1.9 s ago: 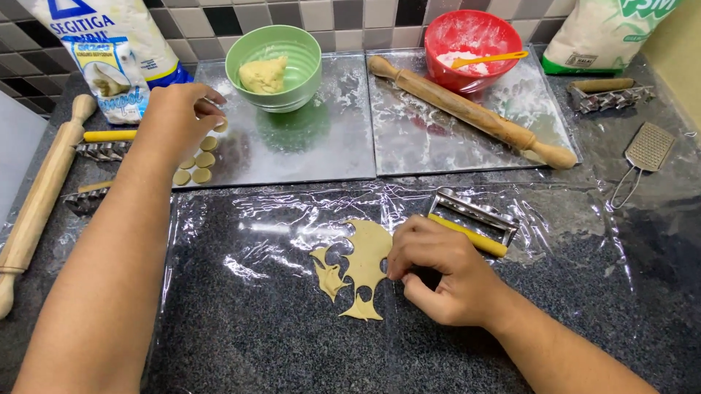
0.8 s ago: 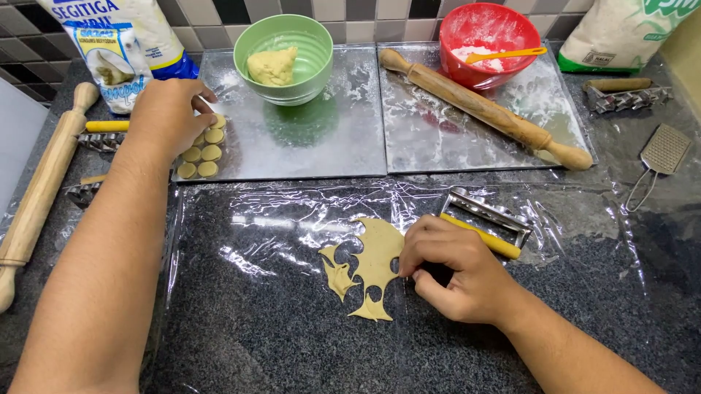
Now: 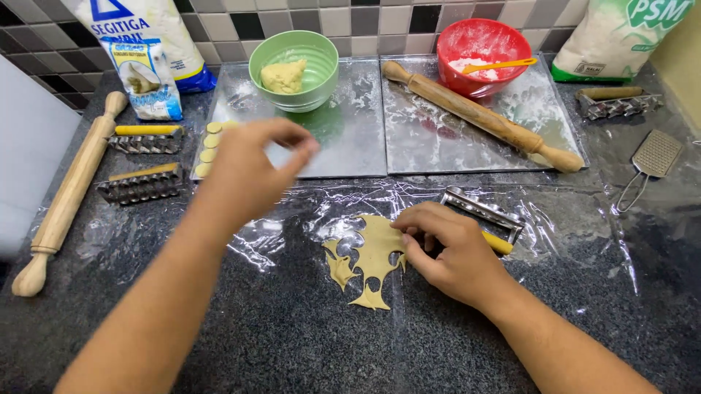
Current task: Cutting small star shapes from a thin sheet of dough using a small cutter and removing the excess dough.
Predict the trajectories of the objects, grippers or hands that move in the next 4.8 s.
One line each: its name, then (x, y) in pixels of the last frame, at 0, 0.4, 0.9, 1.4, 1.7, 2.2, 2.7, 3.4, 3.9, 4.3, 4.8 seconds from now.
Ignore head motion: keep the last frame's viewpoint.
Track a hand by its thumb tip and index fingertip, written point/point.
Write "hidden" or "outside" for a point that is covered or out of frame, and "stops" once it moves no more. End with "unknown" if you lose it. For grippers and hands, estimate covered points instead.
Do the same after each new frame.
thin dough sheet with cut-out holes: (376, 254) (376, 254) (376, 254) (374, 261) (397, 256) (384, 255) (388, 249) stops
metal cutter with yellow handle: (483, 220) (483, 220) (483, 220) (483, 220) (483, 220) (483, 220) (483, 220) (463, 211) (431, 247) (425, 252) (426, 252)
left hand: (310, 148)/(313, 143) (367, 231)/(369, 218) (364, 227)/(364, 220) (373, 223)/(379, 207) (385, 245)/(403, 244) (382, 251)/(384, 250) (381, 244)/(388, 208) (393, 273)/(397, 243) (385, 253)/(401, 209) (388, 265)/(407, 242) (389, 261)/(405, 245)
right hand: (407, 237)/(395, 231) (398, 242)/(393, 222) (396, 240)/(393, 217) (391, 248)/(385, 238) (408, 245)/(404, 239) (394, 251)/(388, 240) (421, 216)/(419, 205) (447, 216)/(461, 211) (417, 243)/(412, 237) (412, 253)/(406, 246) (408, 253)/(405, 244)

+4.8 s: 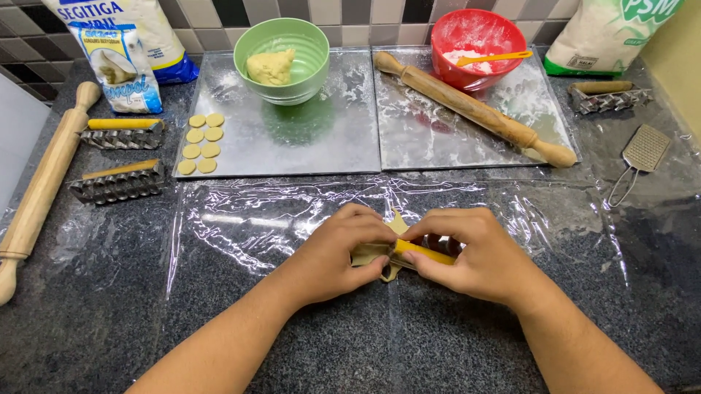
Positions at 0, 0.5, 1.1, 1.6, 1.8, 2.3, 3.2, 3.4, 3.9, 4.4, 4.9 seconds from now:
metal cutter with yellow handle: (424, 253) (423, 254) (422, 255) (420, 254) (421, 252) (459, 198) (481, 201) stops
small round dough disc: hidden hidden hidden hidden hidden (397, 255) (397, 255) (397, 255) (397, 255) (389, 243) (384, 245)
left hand: (384, 261)/(400, 244) (385, 260)/(397, 245) (381, 267)/(405, 235) (369, 253)/(385, 237) (368, 255)/(383, 240) (369, 249)/(387, 236) (363, 233)/(376, 218) (366, 235)/(379, 220) (381, 257)/(392, 230) (376, 239)/(371, 233) (366, 231)/(365, 195)
right hand: (405, 254)/(402, 244) (403, 251)/(412, 249) (404, 254)/(415, 256) (403, 253)/(413, 255) (406, 254)/(413, 255) (443, 204)/(455, 194) (402, 233)/(402, 211) (396, 240)/(399, 215) (386, 248)/(386, 210) (390, 253)/(387, 198) (392, 254)/(382, 209)

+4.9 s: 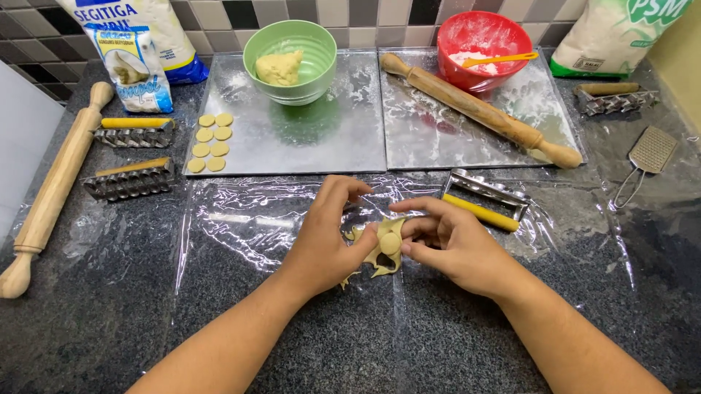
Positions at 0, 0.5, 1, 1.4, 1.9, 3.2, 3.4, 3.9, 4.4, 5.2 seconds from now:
small round dough disc: (390, 243) (396, 240) (403, 237) (409, 226) (408, 224) (406, 216) (407, 218) (411, 218) (419, 207) (419, 208)
left hand: (372, 229)/(371, 193) (391, 251)/(396, 243) (411, 279)/(400, 219) (401, 253)/(394, 244) (404, 245)/(390, 249) (392, 225)/(395, 225) (393, 224)/(395, 223) (393, 231)/(392, 235) (373, 250)/(373, 245) (376, 275)/(385, 266)
right hand: (398, 251)/(388, 208) (410, 251)/(395, 226) (397, 248)/(398, 242) (403, 232)/(404, 232) (406, 225)/(404, 223) (406, 224)/(403, 216) (405, 224)/(402, 214) (404, 218)/(403, 212) (416, 209)/(414, 209) (417, 209)/(416, 209)

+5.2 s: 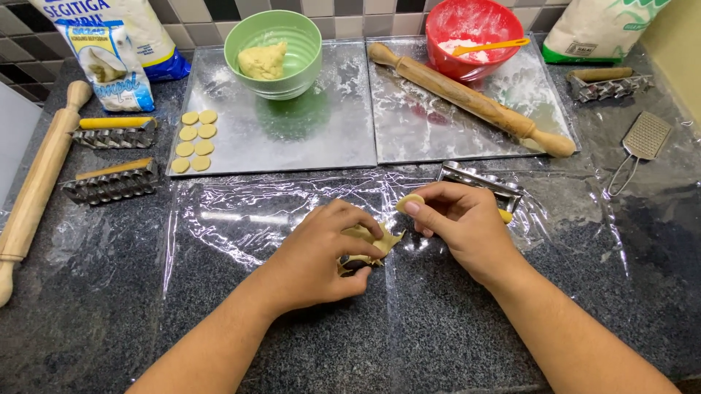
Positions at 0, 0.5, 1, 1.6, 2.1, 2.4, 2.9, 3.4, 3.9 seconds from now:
small round dough disc: (410, 202) (409, 203) (411, 201) (398, 214) (381, 219) (383, 224) stops
left hand: (367, 272)/(376, 263) (379, 259)/(378, 256) (373, 257)/(385, 233) (381, 230)/(379, 205) (384, 223)/(383, 207) (386, 230)/(377, 194) (387, 235)/(372, 190) (381, 232)/(365, 191) (377, 225)/(363, 188)
right hand: (407, 204)/(406, 204) (405, 206)/(405, 204) (406, 204)/(405, 201) (399, 219)/(396, 206) (385, 230)/(381, 229) (388, 228)/(386, 240) (391, 223)/(391, 223) (384, 260)/(373, 211) (386, 269)/(390, 171)

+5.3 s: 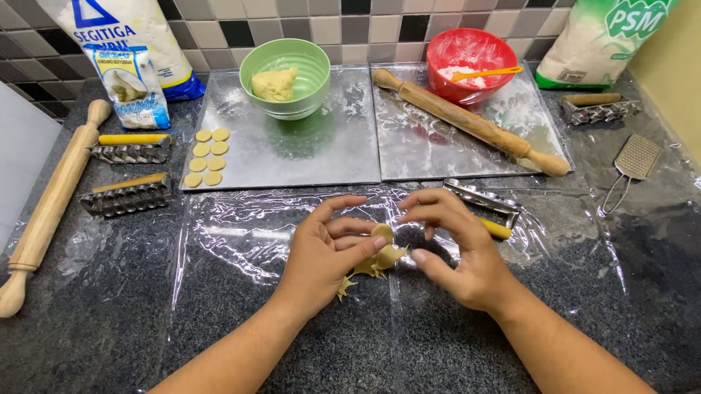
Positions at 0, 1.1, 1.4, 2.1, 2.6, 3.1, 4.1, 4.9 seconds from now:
thin dough sheet with cut-out holes: (380, 258) (380, 258) (380, 258) (380, 258) (380, 258) (380, 258) (373, 254) (407, 247)
small round dough disc: (381, 234) (373, 231) (364, 218) (230, 177) (236, 177) stops
left hand: (384, 245)/(366, 202) (369, 226)/(363, 201) (366, 225)/(351, 195) (224, 172)/(218, 163) (222, 155)/(218, 154) (218, 144)/(219, 147) (385, 297)/(379, 237) (405, 315)/(392, 229)
right hand: (412, 258)/(400, 221) (388, 293)/(371, 216) (390, 277)/(395, 186) (387, 278)/(380, 204) (386, 278)/(379, 207) (388, 268)/(381, 206) (390, 251)/(384, 252) (423, 221)/(418, 211)

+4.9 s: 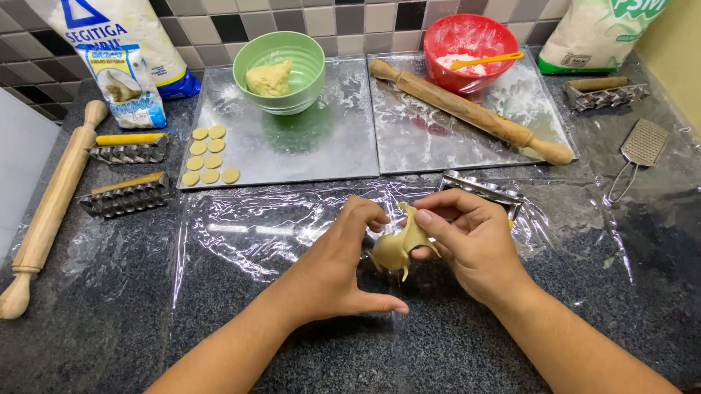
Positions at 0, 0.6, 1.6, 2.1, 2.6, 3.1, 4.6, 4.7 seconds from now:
thin dough sheet with cut-out holes: (399, 244) (383, 245) (386, 268) (392, 257) (405, 231) (404, 235) (388, 264) (388, 263)
small jagged dough scrap: (333, 276) (333, 276) (333, 276) (333, 276) (338, 279) (329, 271) (367, 250) (368, 248)
left hand: (402, 311)/(388, 224) (357, 230)/(372, 253) (376, 271)/(376, 260) (354, 227)/(356, 230) (335, 281)/(330, 273) (330, 287)/(324, 275) (379, 257)/(372, 257) (378, 253)/(369, 253)
right hand: (420, 215)/(416, 205) (407, 228)/(411, 206) (386, 272)/(402, 271) (391, 254)/(410, 252) (412, 218)/(422, 221) (410, 220)/(419, 225) (401, 267)/(404, 262) (404, 263)/(407, 253)

